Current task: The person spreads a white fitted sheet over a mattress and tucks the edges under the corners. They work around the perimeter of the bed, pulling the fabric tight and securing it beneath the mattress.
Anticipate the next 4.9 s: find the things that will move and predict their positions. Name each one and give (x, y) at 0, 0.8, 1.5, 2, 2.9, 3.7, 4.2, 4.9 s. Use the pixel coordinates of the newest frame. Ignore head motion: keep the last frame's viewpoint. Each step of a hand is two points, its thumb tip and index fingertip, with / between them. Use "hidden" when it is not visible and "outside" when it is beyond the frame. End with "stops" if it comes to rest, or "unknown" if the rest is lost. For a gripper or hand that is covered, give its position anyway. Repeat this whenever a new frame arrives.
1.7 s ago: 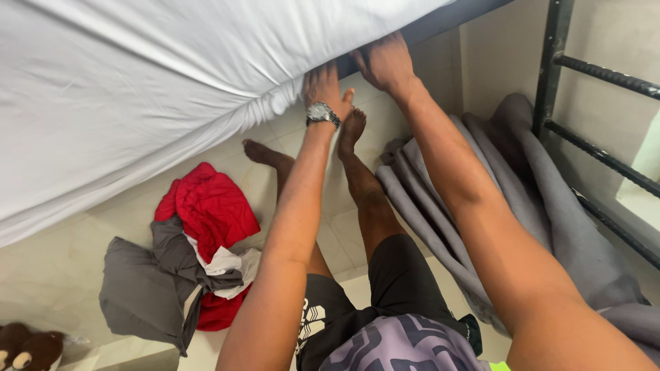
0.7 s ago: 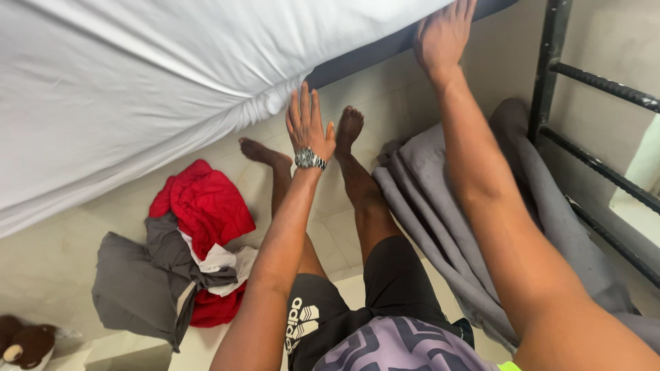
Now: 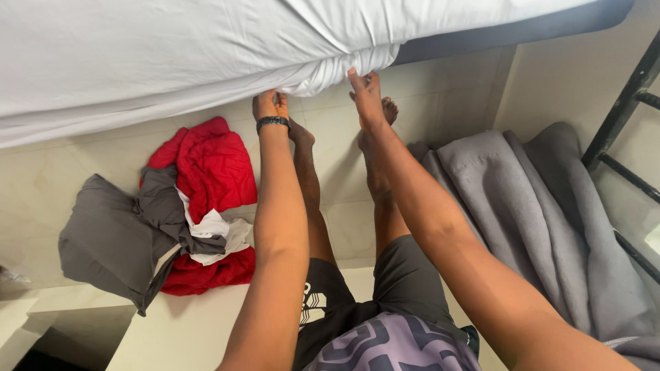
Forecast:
white fitted sheet: (196, 52) (183, 63) (173, 72) (183, 64) (174, 35) (153, 22) (155, 12) (146, 3)
left hand: (271, 84)/(262, 79) (296, 95)/(276, 65) (321, 96)/(312, 88) (267, 80)/(263, 84) (279, 78)/(266, 64) (273, 122)/(256, 96) (272, 99)/(265, 68) (269, 95)/(262, 66)
right hand: (349, 70)/(362, 72) (328, 80)/(336, 68) (321, 53)/(332, 56) (322, 71)/(328, 55) (326, 63)/(346, 47) (276, 86)/(280, 83) (282, 80)/(276, 67) (299, 87)/(294, 62)

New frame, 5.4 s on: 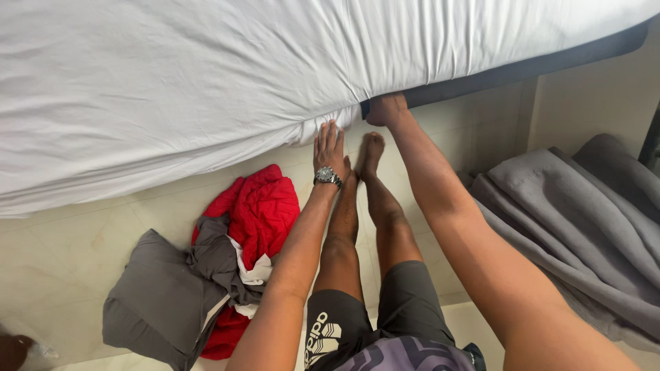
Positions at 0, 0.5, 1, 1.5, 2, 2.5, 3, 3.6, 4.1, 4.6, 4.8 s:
white fitted sheet: (258, 70) (264, 71) (279, 68) (279, 63) (244, 80) (239, 79) (248, 74) (258, 71) (247, 65) (241, 64) (237, 73)
left hand: (345, 158)/(338, 128) (332, 156)/(322, 124) (333, 153)/(320, 120) (323, 144)/(319, 116) (305, 152)/(302, 133) (317, 166)/(303, 137) (294, 147)/(284, 124) (301, 149)/(286, 123) (288, 157)/(283, 126) (283, 156)/(278, 132) (279, 174)/(253, 161)
right hand: (373, 115)/(372, 99) (416, 109)/(415, 98) (409, 104)/(409, 86) (347, 130)/(347, 125) (315, 129)/(312, 125) (308, 137)/(303, 119) (327, 138)/(320, 116) (324, 132)/(322, 118) (302, 153)/(291, 127) (294, 135)/(290, 117) (295, 138)/(295, 120)

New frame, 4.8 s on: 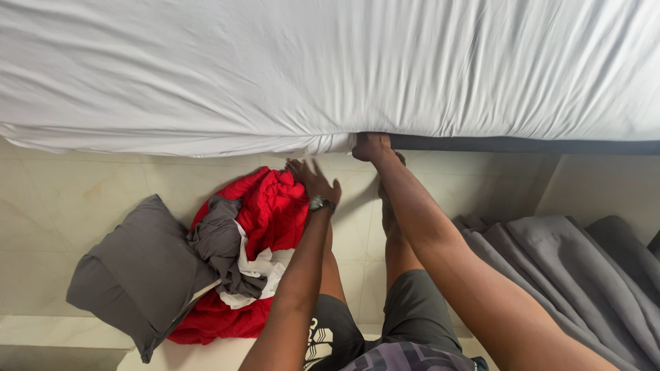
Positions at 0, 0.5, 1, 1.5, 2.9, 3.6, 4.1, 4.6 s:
white fitted sheet: (325, 72) (317, 81) (305, 82) (298, 81) (289, 76) (283, 74) (297, 73) (303, 73)
left hand: (335, 178)/(313, 159) (287, 141)/(286, 138) (286, 134)/(271, 129) (291, 138)/(284, 145) (293, 138)/(290, 135) (291, 152)/(286, 135) (295, 153)/(299, 132) (302, 146)/(300, 134)
right hand: (360, 148)/(361, 131) (350, 164)/(371, 148) (320, 142)/(317, 140) (310, 145)/(306, 138) (314, 150)/(321, 139) (315, 144)/(319, 131) (308, 151)/(316, 129) (313, 152)/(313, 135)

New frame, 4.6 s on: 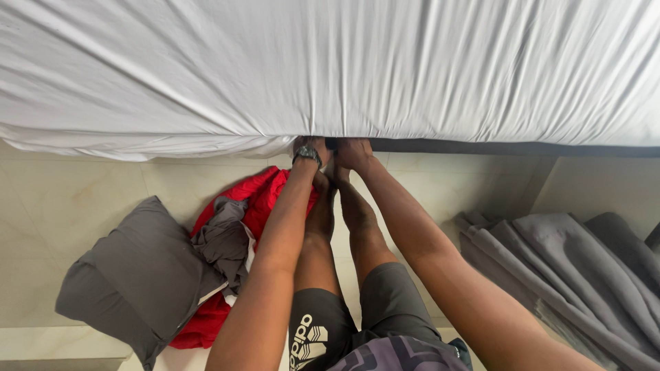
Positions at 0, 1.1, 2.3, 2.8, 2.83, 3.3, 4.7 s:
white fitted sheet: (330, 72) (303, 77) (288, 72) (277, 67) (275, 66) (267, 64) (259, 58)
left hand: (327, 148)/(323, 135) (250, 139)/(236, 138) (259, 147)/(254, 121) (244, 181)/(228, 147) (243, 180)/(227, 147) (224, 152)/(220, 134) (185, 154)/(170, 124)
right hand: (339, 153)/(338, 136) (305, 164)/(286, 139) (272, 154)/(276, 136) (266, 151)/(275, 137) (265, 152)/(274, 137) (222, 161)/(215, 139) (225, 148)/(226, 124)

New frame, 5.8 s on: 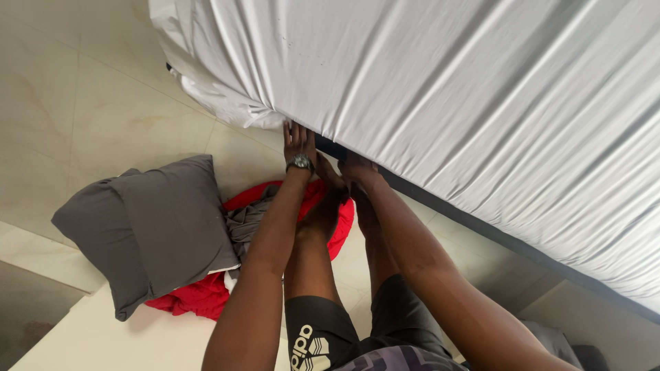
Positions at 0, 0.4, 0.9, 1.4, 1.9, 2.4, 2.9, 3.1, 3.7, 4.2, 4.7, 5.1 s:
white fitted sheet: (438, 93) (441, 84) (409, 78) (384, 76) (367, 69) (362, 66) (358, 68) (352, 64) (339, 62) (330, 59) (338, 57) (346, 56)
left hand: (315, 149)/(309, 120) (271, 142)/(256, 106) (247, 118)/(253, 88) (254, 117)/(259, 94) (250, 134)/(245, 105) (243, 119)/(249, 95) (241, 110)/(246, 96) (232, 118)/(236, 92) (224, 102)/(232, 88) (213, 102)/(221, 75) (217, 96)/(221, 73) (232, 82)/(232, 72)
right hand: (340, 162)/(349, 145) (342, 164)/(353, 145) (284, 153)/(291, 124) (264, 123)/(288, 109) (266, 109)/(283, 107) (252, 134)/(260, 106) (251, 124)/(269, 103) (247, 114)/(267, 100) (235, 126)/(244, 99) (218, 109)/(236, 88) (224, 103)/(234, 77) (231, 115)/(238, 87)

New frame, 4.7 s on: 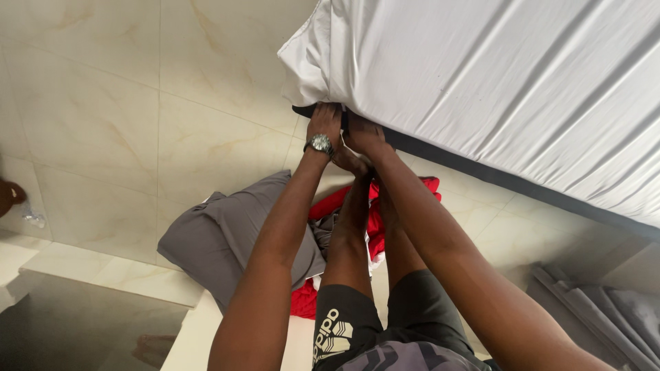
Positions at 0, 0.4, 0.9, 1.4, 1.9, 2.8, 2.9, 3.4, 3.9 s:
white fitted sheet: (490, 80) (498, 78) (509, 74) (533, 78) (524, 81) (454, 63) (447, 41) outside outside
left hand: (337, 127)/(339, 103) (346, 109)/(342, 98) (346, 143)/(347, 114) (343, 107)/(337, 91) (337, 132)/(340, 108) (327, 123)/(337, 97) (325, 122)/(335, 95) (325, 130)/(338, 93) (323, 157)/(338, 136)
right hand: (344, 133)/(349, 105) (358, 145)/(361, 117) (349, 130)/(351, 102) (373, 154)/(376, 129) (371, 145)/(383, 132) (361, 162)/(383, 138) (356, 172)/(374, 151) (327, 217)/(339, 206) (294, 229)/(306, 224)

